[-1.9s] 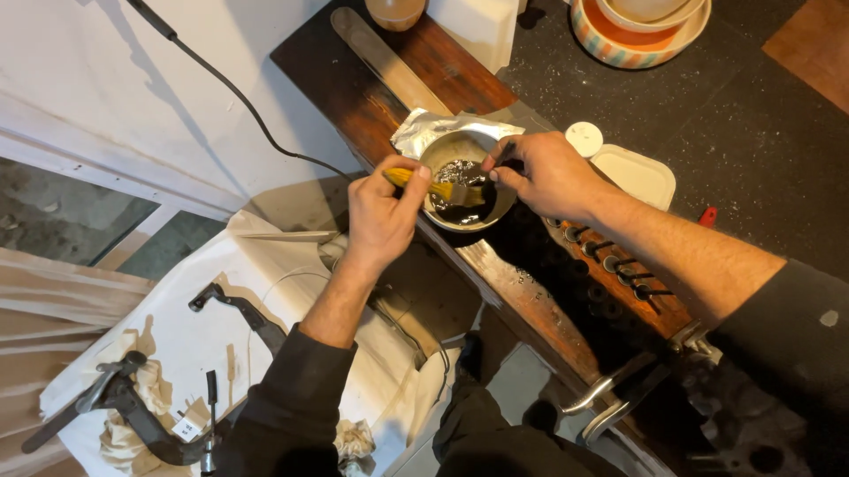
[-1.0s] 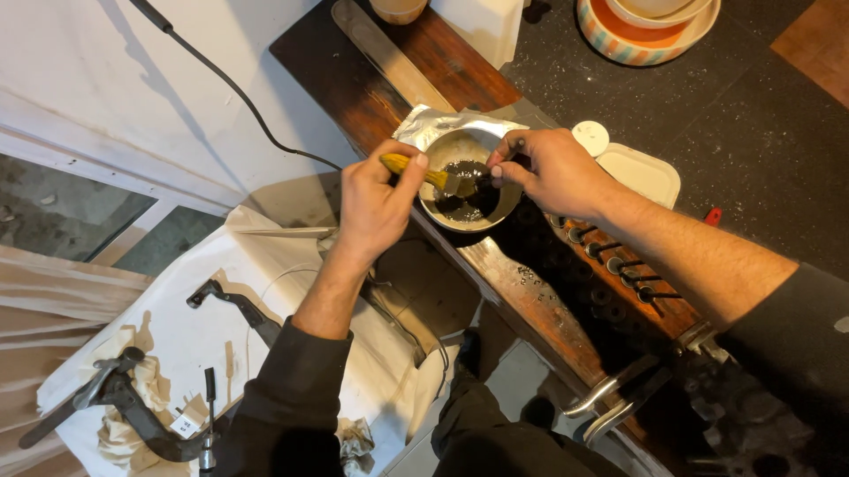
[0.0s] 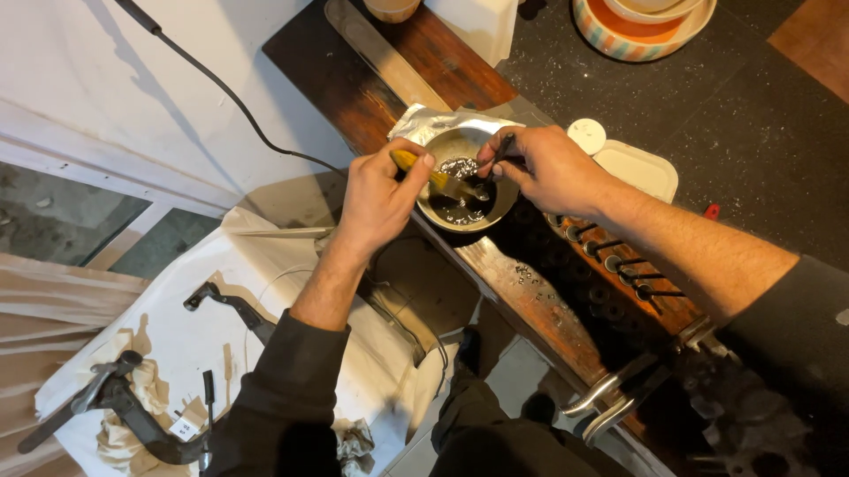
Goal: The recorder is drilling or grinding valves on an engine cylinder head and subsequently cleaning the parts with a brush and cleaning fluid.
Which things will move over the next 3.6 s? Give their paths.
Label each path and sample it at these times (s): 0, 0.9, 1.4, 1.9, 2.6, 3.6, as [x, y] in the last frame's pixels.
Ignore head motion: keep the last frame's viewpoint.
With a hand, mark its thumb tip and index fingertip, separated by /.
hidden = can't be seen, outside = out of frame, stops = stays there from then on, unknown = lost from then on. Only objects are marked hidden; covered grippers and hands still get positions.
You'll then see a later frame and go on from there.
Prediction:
dark engine valve: [492, 164] [491, 163] [487, 166] [490, 166] [493, 162] [756, 287]
left hand: [427, 163]/[428, 165] [427, 159]/[431, 163] [432, 162]/[428, 161] [421, 156]/[424, 161] [435, 171]/[435, 174] [410, 174]/[364, 127]
right hand: [495, 171]/[486, 164] [491, 172]/[485, 167] [487, 173]/[486, 169] [491, 169]/[491, 164] [490, 163]/[497, 160] [832, 293]/[804, 279]

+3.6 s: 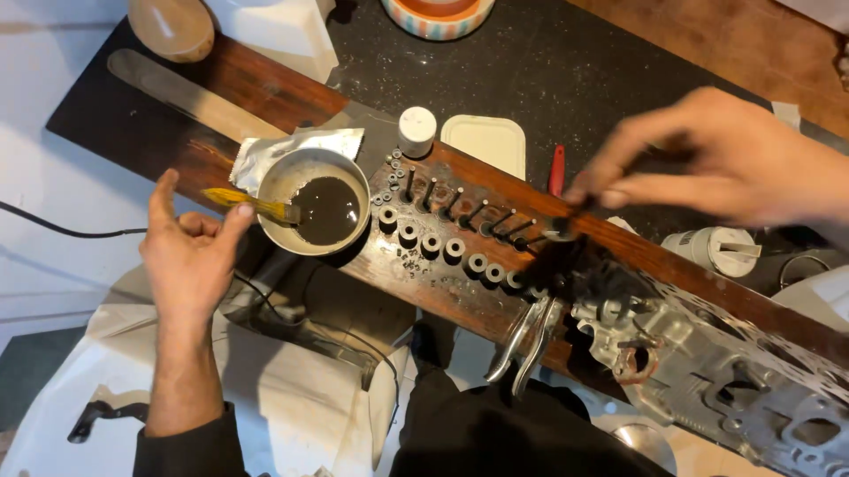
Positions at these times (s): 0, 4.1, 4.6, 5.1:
dark engine valve: [568, 223] [536, 256] stops
metal locking pliers: [528, 338] [169, 108] [187, 119] [187, 119]
left hand: [240, 211]/[167, 177] [176, 178]/[130, 108] [110, 180]/[90, 149] [569, 353]/[553, 307]

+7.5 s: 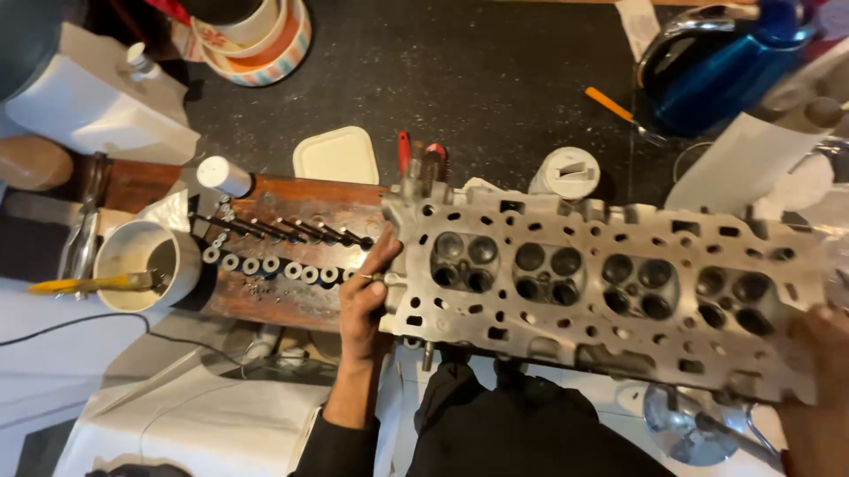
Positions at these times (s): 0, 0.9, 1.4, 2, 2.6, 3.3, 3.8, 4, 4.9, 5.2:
engine cylinder head: [597, 285] [585, 310] [586, 323] [560, 330] [527, 342] stops
stained cream rag: hidden outside outside outside outside outside outside outside [454, 385] [452, 341]
left hand: [384, 291]/[398, 243] [391, 307]/[393, 274] [389, 314]/[388, 281] [358, 362]/[356, 330] outside outside outside outside [439, 381]/[432, 366] [453, 354]/[445, 330]

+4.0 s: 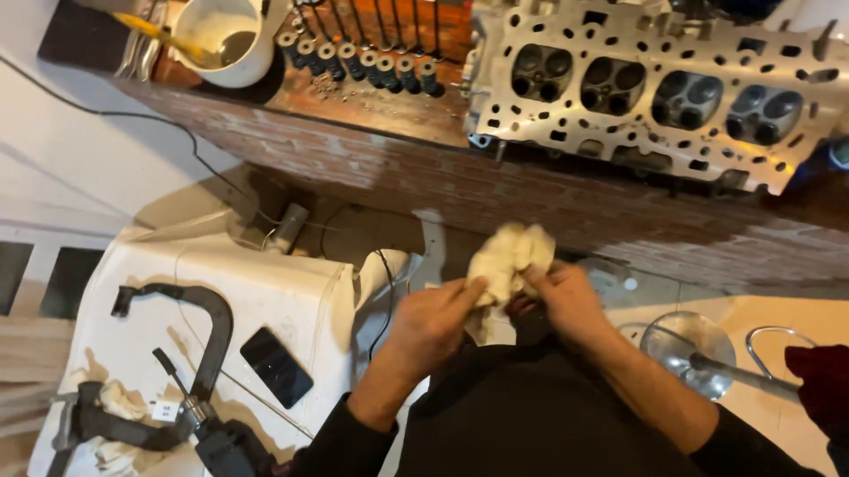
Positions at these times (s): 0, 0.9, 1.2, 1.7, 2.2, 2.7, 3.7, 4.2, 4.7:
stained cream rag: [507, 269] [532, 185] [526, 159] [534, 168] [532, 167] [514, 163] [504, 152] stops
left hand: [472, 309]/[487, 280] [513, 182]/[503, 177] [525, 168]/[517, 152] [504, 150]/[492, 145] [517, 158]/[512, 145] [505, 161]/[491, 155] [477, 285]/[465, 279] [597, 282]/[592, 272] [596, 295]/[588, 287]
right hand: [521, 283]/[533, 309] [522, 195]/[535, 216] [524, 189]/[528, 201] [520, 179]/[545, 201] [529, 209]/[543, 192] [533, 232]/[536, 215] unknown

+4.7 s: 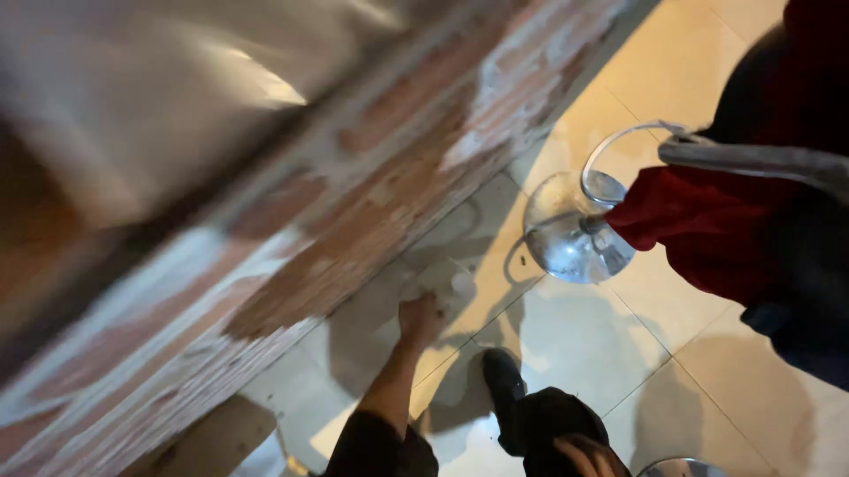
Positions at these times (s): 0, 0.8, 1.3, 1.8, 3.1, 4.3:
white jug cap: [460, 282] hidden hidden hidden outside outside

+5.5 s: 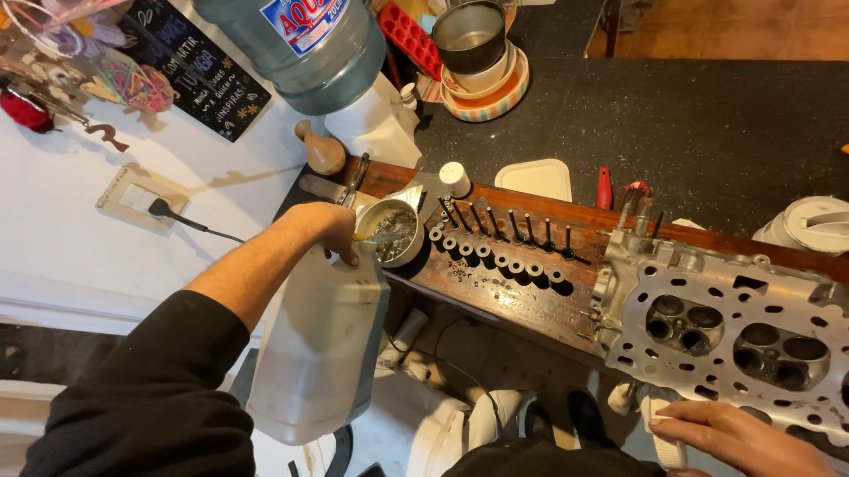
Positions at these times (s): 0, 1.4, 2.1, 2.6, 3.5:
translucent plastic jug: [321, 342] [493, 450] outside outside outside
white jug cap: [655, 415] [578, 464] outside outside outside
left hand: [349, 267]/[331, 254] [482, 465]/[494, 424] outside outside outside
right hand: outside/[652, 431] outside/[573, 447] outside outside outside

